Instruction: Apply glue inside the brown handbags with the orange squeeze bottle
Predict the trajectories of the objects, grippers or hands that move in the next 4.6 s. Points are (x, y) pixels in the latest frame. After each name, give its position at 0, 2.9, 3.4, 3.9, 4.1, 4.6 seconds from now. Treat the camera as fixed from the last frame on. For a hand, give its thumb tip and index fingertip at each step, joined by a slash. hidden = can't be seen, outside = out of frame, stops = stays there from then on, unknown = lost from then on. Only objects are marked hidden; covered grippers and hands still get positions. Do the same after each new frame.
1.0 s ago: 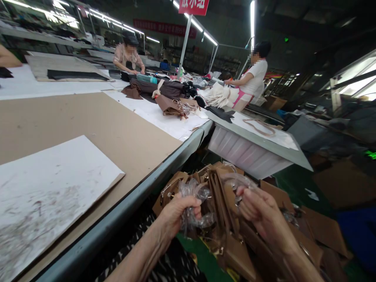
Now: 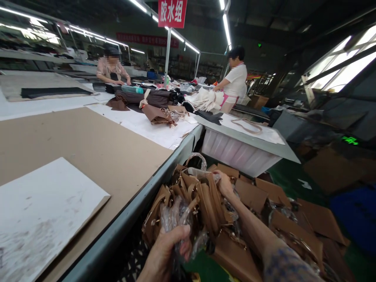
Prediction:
bunch of brown handbags with wrapped handles: (174, 211) (185, 255) (194, 240) (202, 227) (194, 218) (171, 208)
brown handbag with wrapped handles: hidden (247, 206) (259, 194) (275, 179) (254, 180) (206, 196)
left hand: (190, 226)/(185, 244) outside/(206, 273) unknown
right hand: (214, 175)/(216, 172) (261, 203)/(264, 211) unknown

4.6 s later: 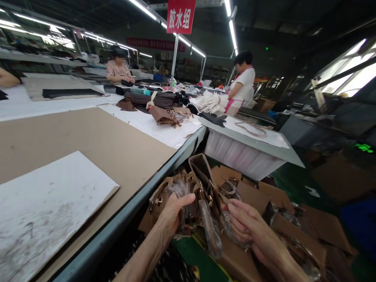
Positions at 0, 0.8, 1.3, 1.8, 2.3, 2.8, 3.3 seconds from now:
bunch of brown handbags with wrapped handles: (173, 197) (175, 202) (169, 207) (171, 209) (168, 208) (165, 208) (165, 213)
brown handbag with wrapped handles: (206, 188) (209, 188) (211, 188) (212, 194) (207, 203) (196, 203) (198, 216)
left hand: (195, 196)/(193, 190) (191, 201)/(191, 209) (200, 219)/(198, 218) (190, 214)/(185, 218) (186, 215)/(179, 222) (181, 207)/(172, 217) (175, 219)/(169, 225)
right hand: (230, 203)/(226, 212) (227, 198)/(221, 204) (204, 216)/(206, 225) (220, 213)/(223, 220) (216, 195)/(217, 191) (210, 195)/(194, 184) (204, 206)/(201, 204)

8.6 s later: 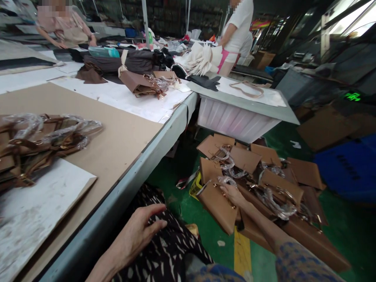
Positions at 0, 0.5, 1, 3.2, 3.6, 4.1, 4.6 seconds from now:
brown handbag with gold clasp: (219, 205) (181, 211) (180, 220) (156, 192) (147, 205) (145, 209) (147, 230)
left hand: (162, 222)/(165, 209) (177, 200)/(177, 195) (171, 218)/(174, 213) (156, 219)/(159, 238) (141, 234)/(145, 253) (122, 254)/(129, 270) (97, 270)/outside
right hand: (220, 188)/(221, 186) (186, 203)/(189, 204) (196, 182)/(193, 175) (176, 194)/(167, 173) (174, 214)/(155, 209) (167, 219)/(168, 214) (202, 206)/(192, 202)

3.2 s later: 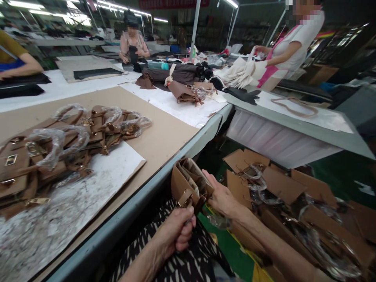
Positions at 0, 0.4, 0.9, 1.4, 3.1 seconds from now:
brown handbag with gold clasp: (191, 186) (187, 193) (183, 196) (189, 211) hidden
left hand: (193, 206)/(193, 224) (184, 212)/(184, 230) (170, 221)/(171, 237) (154, 224)/(155, 239) unknown
right hand: (207, 194)/(201, 172) (208, 208)/(192, 198) (199, 213)/(199, 209) (230, 215)/(219, 208) unknown

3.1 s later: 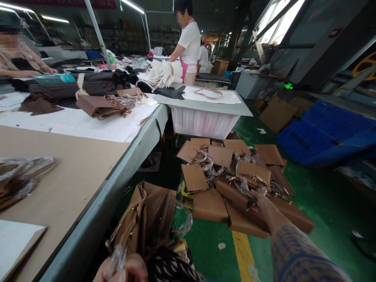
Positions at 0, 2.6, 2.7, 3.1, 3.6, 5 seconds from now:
brown handbag with gold clasp: hidden hidden hidden hidden (128, 201) (90, 215)
brown handbag with wrapped handles: (189, 152) (189, 152) (188, 154) (194, 151) (187, 144) (143, 203)

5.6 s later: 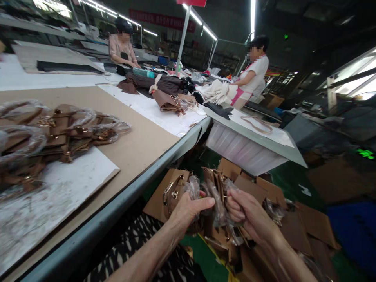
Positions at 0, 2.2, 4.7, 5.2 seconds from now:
brown handbag with gold clasp: (169, 196) (173, 183) hidden hidden
brown handbag with wrapped handles: (216, 202) (208, 197) hidden hidden
brown handbag with wrapped handles: hidden (245, 215) (214, 176) (213, 179)
left hand: (214, 201)/(208, 196) (184, 190)/(190, 188) (183, 176)/(185, 174) (180, 177)/(181, 176)
right hand: (231, 189)/(231, 198) (243, 222)/(245, 222) unknown

